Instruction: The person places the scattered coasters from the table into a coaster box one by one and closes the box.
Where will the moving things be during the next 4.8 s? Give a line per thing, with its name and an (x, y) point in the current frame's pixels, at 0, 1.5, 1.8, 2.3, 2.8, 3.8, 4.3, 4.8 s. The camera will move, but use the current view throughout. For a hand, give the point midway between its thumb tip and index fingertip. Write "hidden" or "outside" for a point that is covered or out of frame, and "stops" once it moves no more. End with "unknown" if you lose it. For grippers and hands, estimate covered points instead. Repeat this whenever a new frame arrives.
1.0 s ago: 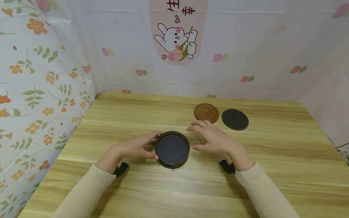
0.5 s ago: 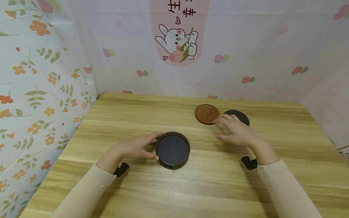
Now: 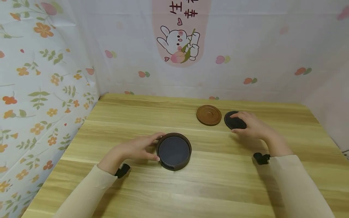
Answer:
black round coaster: (237, 121) (235, 121) (235, 123) (237, 126) (234, 129) (206, 136) (186, 141) (173, 147)
right hand: (233, 124) (234, 124) (234, 125) (236, 128) (233, 131) (205, 142) (186, 146) (172, 152)

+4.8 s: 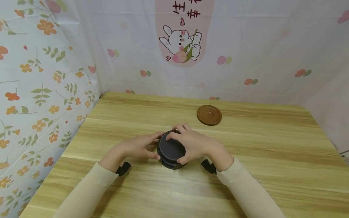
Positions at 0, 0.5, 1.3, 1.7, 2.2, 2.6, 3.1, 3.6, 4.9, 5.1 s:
brown wooden coaster: (209, 115) (209, 115) (209, 115) (209, 115) (209, 115) (209, 115) (208, 115) (210, 118) (201, 126) (197, 129)
right hand: (173, 151) (172, 153) (193, 135) (203, 123) (210, 116) (209, 116) (207, 117) (209, 120) (200, 131) (196, 133)

